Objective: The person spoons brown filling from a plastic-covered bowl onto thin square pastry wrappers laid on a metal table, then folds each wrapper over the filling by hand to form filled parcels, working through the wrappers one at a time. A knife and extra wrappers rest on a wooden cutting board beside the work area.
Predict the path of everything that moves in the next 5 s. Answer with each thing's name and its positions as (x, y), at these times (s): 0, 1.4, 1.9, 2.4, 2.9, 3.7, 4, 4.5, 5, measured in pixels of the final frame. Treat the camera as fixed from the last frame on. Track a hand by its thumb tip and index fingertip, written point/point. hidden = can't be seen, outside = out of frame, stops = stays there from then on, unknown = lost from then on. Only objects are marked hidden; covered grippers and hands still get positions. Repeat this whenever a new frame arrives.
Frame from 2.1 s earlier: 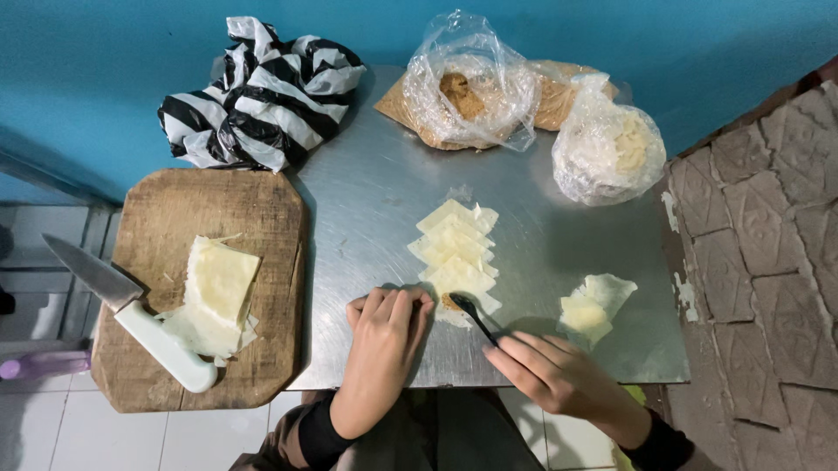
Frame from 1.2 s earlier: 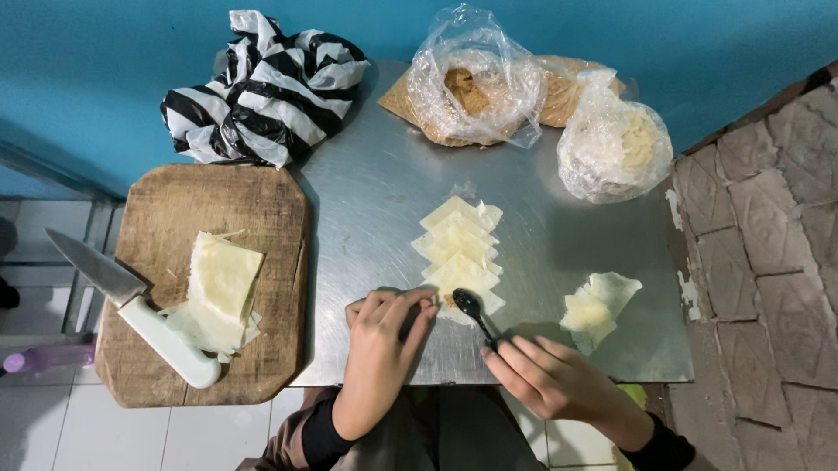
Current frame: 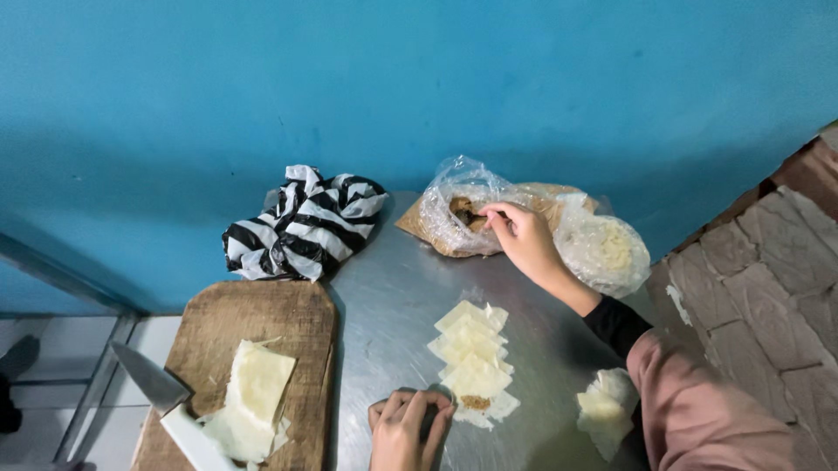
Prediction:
small black spoon: (479, 215) (515, 239) (516, 389) (512, 399) (508, 400) (481, 221) (475, 228) stops
right hand: (485, 212)/(479, 207) (547, 240)/(530, 237) (554, 405)/(534, 392) (551, 422)/(537, 410) (547, 427)/(533, 410) (489, 234)/(480, 216) (505, 313)/(502, 304) (511, 414)/(522, 391) (501, 401)/(511, 391)

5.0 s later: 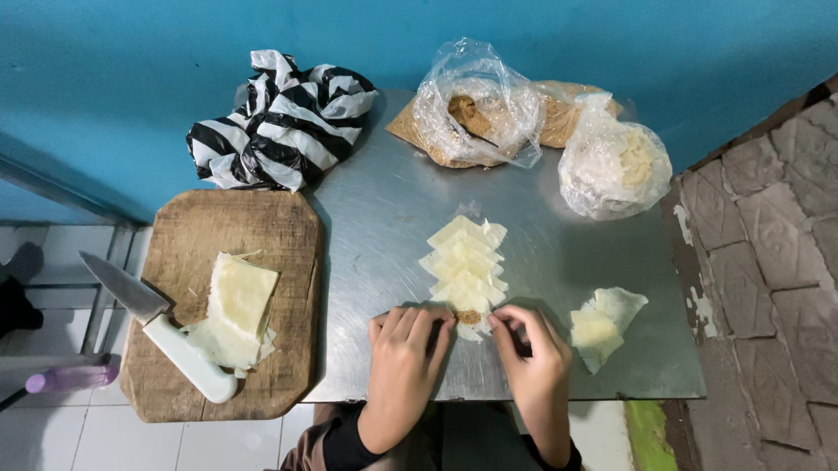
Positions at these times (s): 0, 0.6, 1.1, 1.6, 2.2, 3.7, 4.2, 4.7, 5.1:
left hand: (450, 327)/(444, 319) (458, 332)/(457, 314) (457, 331)/(458, 315) (457, 336)/(460, 316) (455, 339)/(459, 315) (454, 326)/(450, 307) (451, 318)/(452, 304) (448, 321)/(459, 300) (438, 332)/(449, 309)
right hand: (493, 317)/(503, 308) (477, 323)/(489, 308) (480, 324)/(485, 311) (482, 328)/(491, 315) (480, 334)/(486, 320) (506, 331)/(484, 308) (496, 329)/(483, 309) (490, 333)/(481, 314) (482, 322)/(480, 309)

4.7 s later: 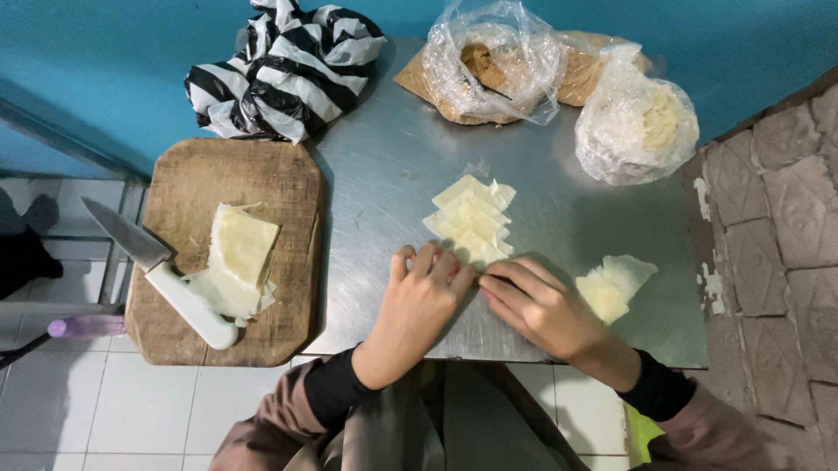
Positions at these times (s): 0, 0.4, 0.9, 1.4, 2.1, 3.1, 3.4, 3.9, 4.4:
left hand: (451, 284)/(463, 264) (441, 295)/(453, 272) (442, 288)/(455, 265) (444, 286)/(454, 264) (439, 289)/(455, 259) (452, 275)/(453, 263) (450, 279)/(454, 262) (450, 279)/(464, 241) (445, 279)/(457, 262)
right hand: (493, 298)/(485, 278) (485, 287)/(484, 274) (484, 276)/(481, 262) (490, 279)/(483, 262) stops

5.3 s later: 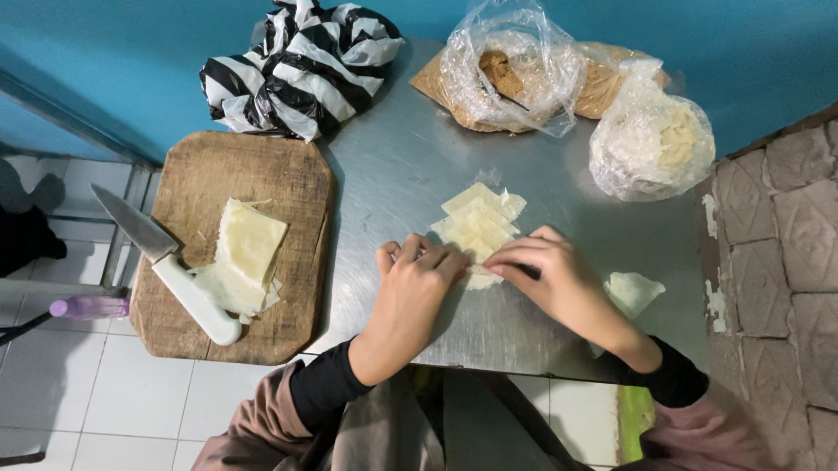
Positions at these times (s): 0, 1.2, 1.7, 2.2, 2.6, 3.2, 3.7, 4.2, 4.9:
thin square pastry wrapper: (479, 271) (481, 264) (483, 259) (481, 256) (483, 252) (488, 239) (484, 232) (513, 232) hidden
left hand: (461, 271)/(465, 259) (460, 270)/(463, 259) (449, 273)/(469, 246) (456, 272)/(470, 241) (467, 276)/(471, 246) (459, 292)/(437, 238) (459, 296)/(437, 243) (459, 297)/(443, 248) (450, 295)/(437, 248)
right hand: (494, 272)/(490, 261) (490, 276)/(488, 257) (492, 270)/(489, 252) (493, 270)/(486, 252) (496, 268)/(488, 248) (492, 251)/(485, 226) (496, 238)/(492, 219) (519, 239)/(518, 221) (515, 362)/(518, 354)

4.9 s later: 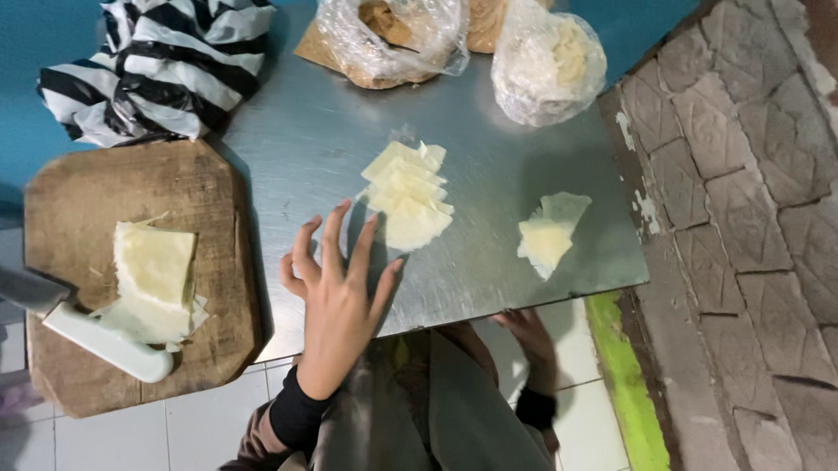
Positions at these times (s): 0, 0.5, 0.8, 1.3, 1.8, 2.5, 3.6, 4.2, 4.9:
small black spoon: (390, 43) (390, 43) (390, 43) (390, 43) (401, 49) (407, 26) (419, 36) (424, 29) (447, 24)
left hand: (397, 265)/(371, 222) (394, 261)/(368, 222) (398, 265)/(370, 226) (399, 275)/(374, 235) (401, 279)/(383, 248) (400, 279)/(381, 245) (397, 257)/(383, 236) (394, 256)/(387, 249) (387, 250)/(383, 237)
right hand: (484, 315)/(485, 307) (454, 275)/(460, 265) (481, 306)/(481, 292) (537, 227)/(513, 200) (415, 59)/(410, 48) (427, 33)/(421, 31) (427, 21)/(413, 39) (447, 12)/(434, 28) (480, 8)/(463, 24)

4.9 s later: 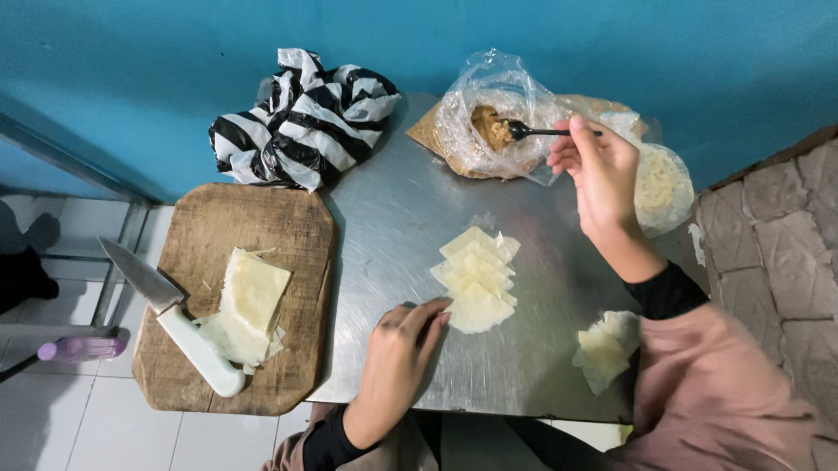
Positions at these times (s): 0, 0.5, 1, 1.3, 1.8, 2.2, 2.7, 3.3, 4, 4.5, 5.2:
small black spoon: (546, 132) (519, 285) (505, 296) (506, 300) (507, 302) (506, 306) (506, 308) (507, 311) (565, 147) (518, 126) (553, 130)
left hand: (444, 318)/(442, 303) (445, 323)/(449, 309) (450, 319)/(449, 311) (452, 321)/(451, 310) (450, 323)/(449, 315) (450, 321)/(450, 313) (449, 322)/(449, 311) (448, 322)/(446, 312) (445, 332)/(447, 316) stops
right hand: (578, 121)/(558, 129) (551, 273)/(530, 281) (544, 293)/(525, 293) (548, 303)/(530, 301) (551, 309)/(532, 305) (548, 319)/(531, 310) (544, 325)/(528, 315) (544, 329)/(530, 318) (596, 148)/(589, 148) (516, 121)/(520, 119) (592, 109)/(572, 122)

